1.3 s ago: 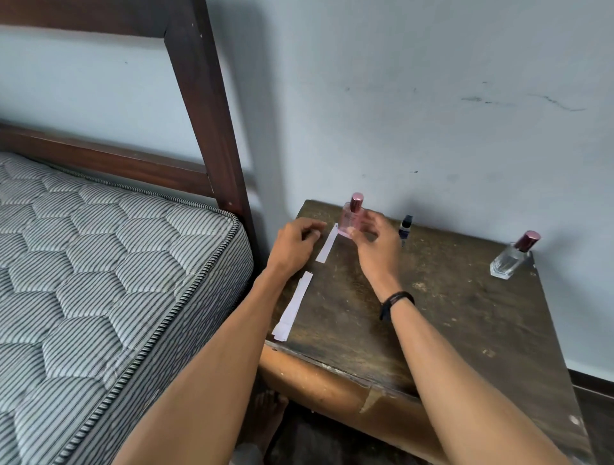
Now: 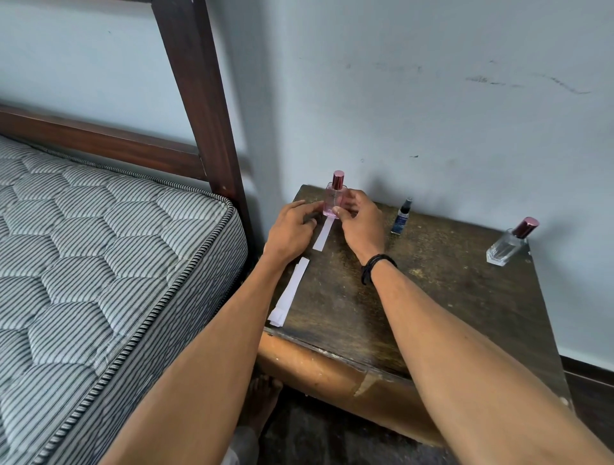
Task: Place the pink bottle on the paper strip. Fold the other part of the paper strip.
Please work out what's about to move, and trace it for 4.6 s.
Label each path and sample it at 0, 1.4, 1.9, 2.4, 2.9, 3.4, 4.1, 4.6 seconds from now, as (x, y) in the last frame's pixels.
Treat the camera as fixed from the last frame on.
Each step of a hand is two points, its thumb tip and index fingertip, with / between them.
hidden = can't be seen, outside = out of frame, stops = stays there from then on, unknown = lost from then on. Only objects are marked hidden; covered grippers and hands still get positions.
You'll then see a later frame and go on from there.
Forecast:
white paper strip: (289, 291) (289, 291) (289, 291) (290, 293) (289, 293) (294, 288) (297, 276) (295, 278)
left hand: (309, 220)/(320, 200) (267, 292)/(274, 277) (272, 306)/(277, 295) (275, 311)/(276, 294) (275, 314)/(277, 294) (273, 316)/(278, 293) (291, 265)/(295, 272) (282, 262)/(274, 243)
right hand: (336, 210)/(341, 195) (321, 297)/(319, 287) (276, 312)/(286, 291) (277, 313)/(285, 299) (279, 311)/(284, 304) (284, 300)/(285, 301) (307, 279)/(305, 277) (306, 298)/(306, 300)

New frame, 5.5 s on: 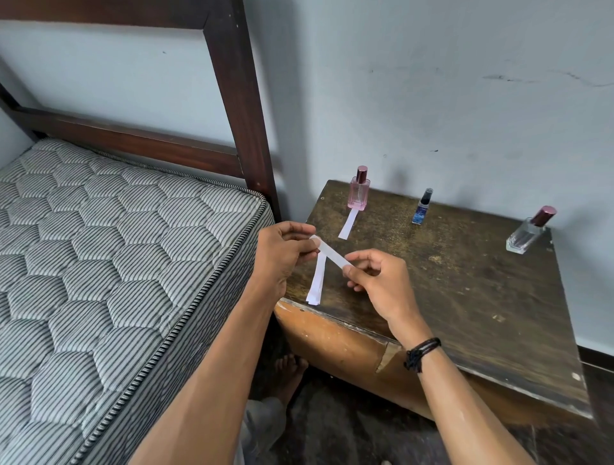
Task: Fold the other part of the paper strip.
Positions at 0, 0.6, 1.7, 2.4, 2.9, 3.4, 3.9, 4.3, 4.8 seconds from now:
white paper strip: (334, 256) (368, 264) (379, 273) (382, 272) (381, 275) (382, 277) (391, 278) (384, 273) (397, 292)
left hand: (318, 244)/(314, 234) (352, 253)/(351, 247) (360, 262)/(365, 255) (360, 263)/(365, 257) (357, 262)/(361, 255) (358, 263)/(362, 256) (371, 267)/(371, 253) (376, 270)/(374, 253) (374, 272)/(374, 257)
right hand: (346, 269)/(346, 260) (377, 276)/(385, 273) (389, 286)/(398, 287) (389, 286)/(397, 285) (392, 282)/(399, 283) (401, 260)/(404, 263) (385, 263)/(379, 254) (377, 266)/(379, 264) (378, 263)/(379, 266)

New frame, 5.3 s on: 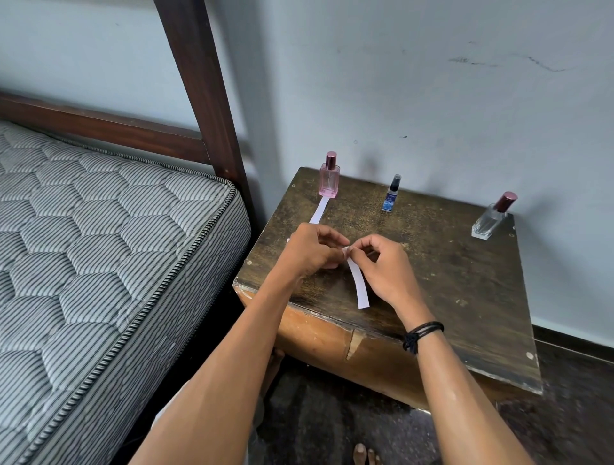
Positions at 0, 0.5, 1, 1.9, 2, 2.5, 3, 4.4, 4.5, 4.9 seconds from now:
left hand: (349, 255)/(345, 248) (348, 255)/(346, 249) (345, 257)/(348, 251) (341, 254)/(345, 241) (341, 257)/(344, 242) (341, 260)/(350, 241) (342, 257)/(346, 251) (345, 256)/(349, 258) stops
right hand: (348, 248)/(349, 253) (349, 249)/(349, 252) (349, 251)/(353, 254) (345, 252)/(347, 251) (344, 252)/(345, 253) (342, 261)/(343, 258) (349, 257)/(347, 254) (345, 253)/(344, 254) stops

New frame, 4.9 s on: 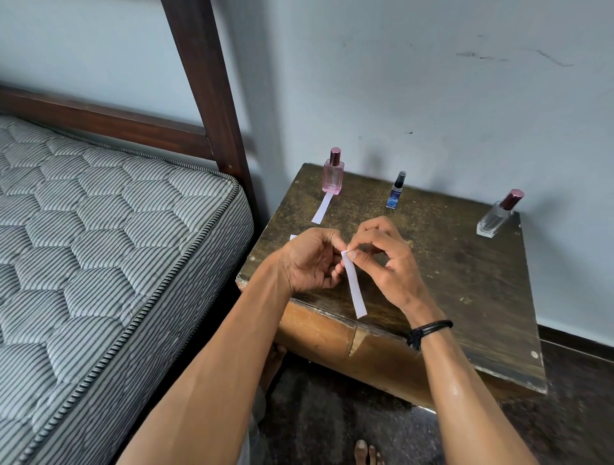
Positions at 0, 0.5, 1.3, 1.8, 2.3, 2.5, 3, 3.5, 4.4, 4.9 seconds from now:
white paper strip: (353, 284) (357, 281) (356, 283) (352, 274) (350, 273) (359, 274) (357, 270) (359, 267) (364, 264) (357, 271)
left hand: (348, 251)/(354, 257) (349, 251)/(352, 253) (349, 251)/(354, 255) (344, 245)/(345, 249) (343, 246)/(344, 234) (347, 251)/(351, 238) (348, 247)/(345, 237) (349, 246)/(344, 232) (346, 236)/(348, 235) (334, 254)/(336, 256)
right hand: (348, 250)/(347, 252) (350, 247)/(349, 249) (354, 250)/(352, 250) (356, 246)/(357, 247) (354, 246)/(353, 245) (353, 246)/(352, 244) (349, 242)/(347, 239) (350, 240)/(350, 238) (353, 239)/(352, 237) (344, 254)/(341, 251)

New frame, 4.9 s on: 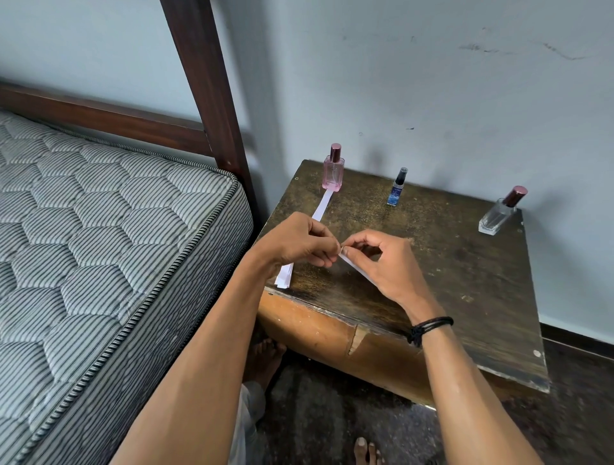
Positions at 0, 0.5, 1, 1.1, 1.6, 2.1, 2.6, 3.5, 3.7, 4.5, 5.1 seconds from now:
white paper strip: (358, 268) (357, 274) (352, 277) (353, 275) (359, 273) (353, 275) (362, 273) (351, 247) (367, 266) (370, 275) (366, 276)
left hand: (334, 251)/(337, 254) (337, 249)/(340, 251) (338, 252)/(339, 252) (339, 249)/(341, 249) (343, 247)/(346, 246) (345, 244)/(347, 243) (346, 245)/(350, 245) (345, 241)/(350, 241) (341, 245)/(345, 248) (346, 247)/(345, 252) (348, 246)/(339, 249)
right hand: (344, 252)/(341, 248) (340, 255)/(345, 249) (338, 255)/(341, 251) (340, 254)/(342, 250) (347, 251)/(349, 248) (347, 250)/(349, 249) (348, 249)/(349, 246) (348, 240)/(353, 228) (347, 245)/(352, 232) (349, 253)/(351, 239) (350, 254)/(355, 239)

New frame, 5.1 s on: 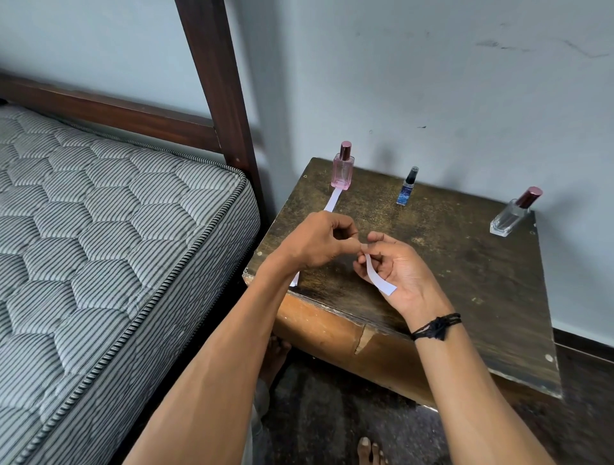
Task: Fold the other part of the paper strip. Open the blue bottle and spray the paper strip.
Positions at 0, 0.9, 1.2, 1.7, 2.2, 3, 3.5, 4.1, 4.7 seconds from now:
white paper strip: (375, 276) (373, 267) (371, 267) (371, 264) (373, 272) stops
small blue spray bottle: (407, 187) (407, 187) (407, 187) (407, 187) (407, 187) (407, 187) (407, 187) (407, 188) (394, 243)
left hand: (357, 246)/(348, 248) (285, 231)/(282, 230) (269, 238)/(271, 238) (320, 234)/(322, 228) (360, 247)/(359, 243) (347, 251)/(357, 246) (346, 235)/(350, 235) (348, 229)/(352, 231) (388, 232)/(382, 231)
right hand: (359, 253)/(364, 239) (355, 252)/(352, 241) (353, 254)/(351, 243) (357, 252)/(355, 237) (360, 255)/(365, 242) (359, 260)/(364, 263) (405, 201)/(428, 192) (396, 190)/(399, 189) (383, 249)/(392, 221)

